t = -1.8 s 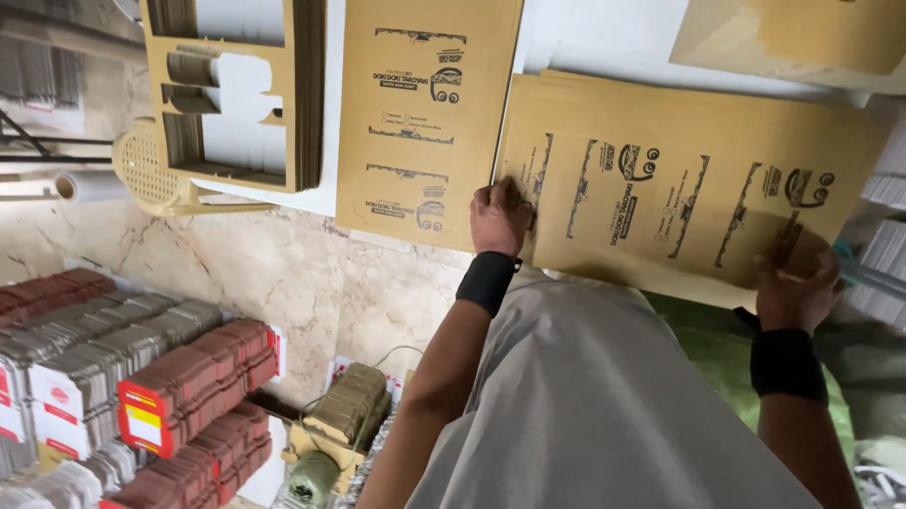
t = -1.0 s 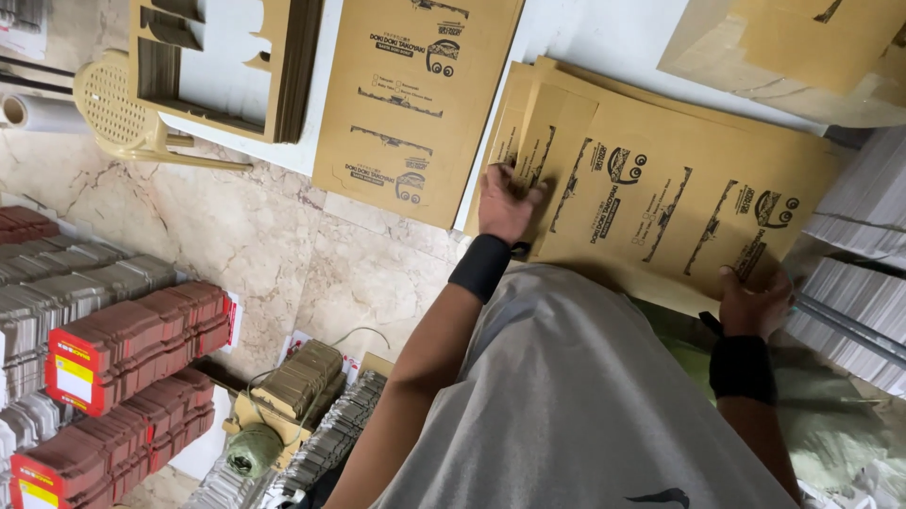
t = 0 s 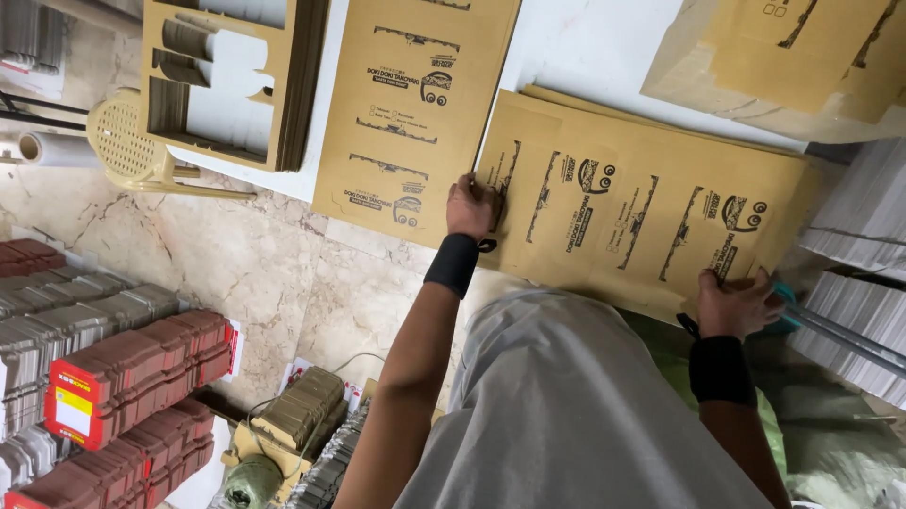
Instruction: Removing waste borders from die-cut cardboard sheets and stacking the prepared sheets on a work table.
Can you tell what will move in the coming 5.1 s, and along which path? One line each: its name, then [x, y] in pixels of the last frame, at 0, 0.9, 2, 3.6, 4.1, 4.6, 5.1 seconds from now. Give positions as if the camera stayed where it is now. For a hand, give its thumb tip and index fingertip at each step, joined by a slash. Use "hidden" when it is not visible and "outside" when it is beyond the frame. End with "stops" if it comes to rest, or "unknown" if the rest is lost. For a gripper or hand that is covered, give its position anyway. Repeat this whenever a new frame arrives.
batch of printed brown cardboard sheets: [644, 206] [646, 210] [662, 225] [402, 89] [395, 80] [410, 81] [394, 82]
left hand: [488, 190]/[476, 181] [502, 178]/[499, 178] [500, 175]/[506, 169] outside [306, 188]/[304, 154] [324, 236]/[317, 232] [363, 217]/[366, 211]
right hand: [707, 280]/[766, 275] [759, 288]/[771, 272] [769, 310]/[777, 304] [348, 216]/[354, 219] [394, 243]/[410, 257] [454, 5]/outside outside

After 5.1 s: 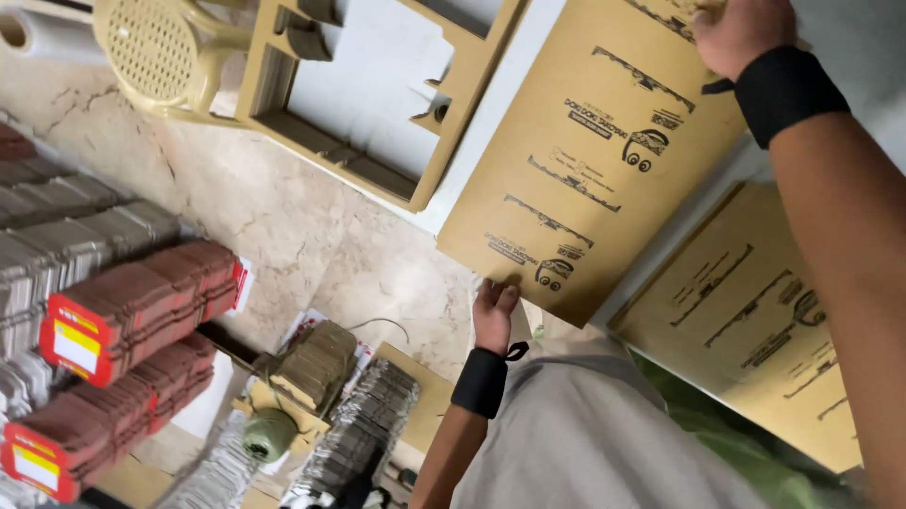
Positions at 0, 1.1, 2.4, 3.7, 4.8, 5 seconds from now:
batch of printed brown cardboard sheets: [602, 141] [607, 147] [606, 128] [604, 122] [601, 136] [607, 147]
left hand: [512, 287]/[509, 272] [508, 294]/[505, 289] [495, 248]/[447, 244] [462, 214]/[448, 191] [458, 237]/[446, 214] [495, 270]/[490, 254]

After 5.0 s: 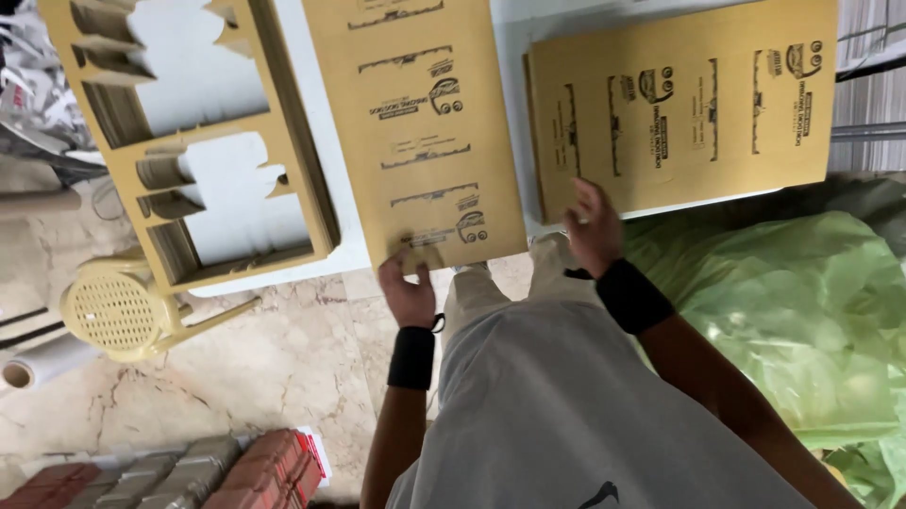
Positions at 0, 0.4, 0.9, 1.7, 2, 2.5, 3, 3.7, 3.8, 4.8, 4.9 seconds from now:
batch of printed brown cardboard sheets: [679, 110] [679, 110] [683, 113] [689, 105] [701, 110] [718, 109] [705, 117] [422, 107] stops
left hand: [422, 263]/[406, 255] [557, 190]/[533, 183] [562, 178]/[534, 176] [590, 184]/[546, 185] [607, 204]/[558, 198] [617, 189]/[577, 183] [586, 146]/[550, 150] outside outside [363, 0]/outside outside
right hand: [569, 207]/[579, 176] [794, 153]/[809, 137] [822, 109]/[813, 116] [799, 120]/[802, 114] [796, 114]/[809, 96] [853, 87]/[841, 86] [833, 153]/[831, 156] [460, 258]/[466, 245] [432, 243]/[440, 233] [444, 242]/[450, 228] [445, 245]/[450, 230]

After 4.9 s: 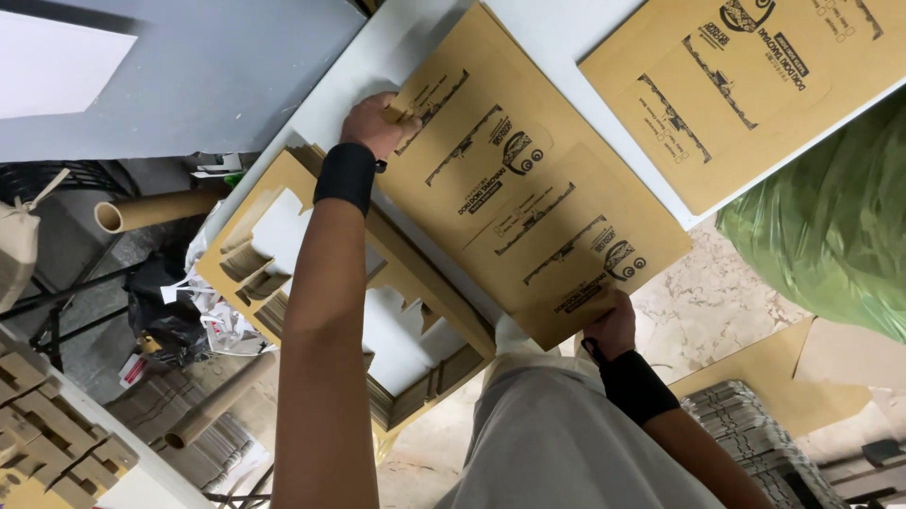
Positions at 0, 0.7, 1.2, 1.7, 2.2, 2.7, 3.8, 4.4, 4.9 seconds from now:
batch of printed brown cardboard sheets: [757, 49] [757, 49] [757, 49] [757, 49] outside outside [439, 208] [463, 187] [429, 185]
left hand: [419, 120]/[391, 96] [425, 119]/[400, 91] [453, 93]/[409, 56] [716, 136]/[652, 123] [695, 107]/[642, 153] [737, 83]/[711, 103] [384, 65]/[368, 64] [398, 97]/[379, 78] [388, 84]/[375, 75]
right hand: [607, 289]/[602, 269] [606, 298]/[601, 294] [787, 260]/[793, 251] outside outside outside [589, 284]/[575, 265] [610, 264]/[610, 261] [587, 273]/[590, 250]

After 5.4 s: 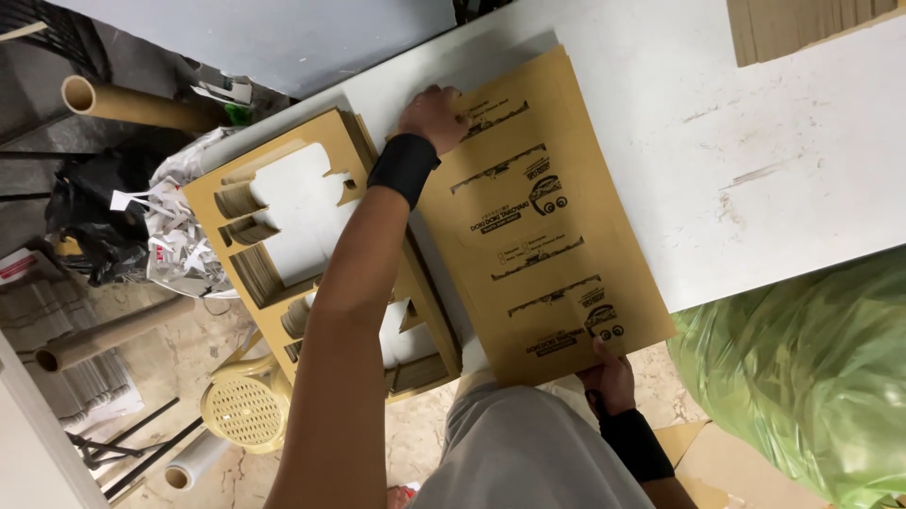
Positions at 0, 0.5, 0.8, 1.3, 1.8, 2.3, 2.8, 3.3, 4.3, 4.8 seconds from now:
batch of printed brown cardboard sheets: [541, 219] [533, 218] [545, 222] [555, 220] [545, 224] [553, 225] [549, 220] [548, 222] [557, 222] [561, 205]
left hand: [467, 114]/[458, 92] [456, 89]/[453, 93] [461, 90]/[461, 99] [477, 109]/[467, 97] [480, 109]/[460, 82] [475, 234]/[441, 240] [470, 230]/[455, 244] [474, 245]/[455, 250] [500, 242]/[466, 247] [507, 224]/[474, 224]
right hand: [595, 339]/[596, 322] [595, 340]/[598, 319] [610, 346]/[607, 324] [610, 337]/[610, 321] [608, 373]/[612, 396] [660, 297]/[684, 287] [654, 300]/[674, 292] [650, 300]/[663, 289] [653, 292]/[670, 294] [656, 269]/[677, 269]

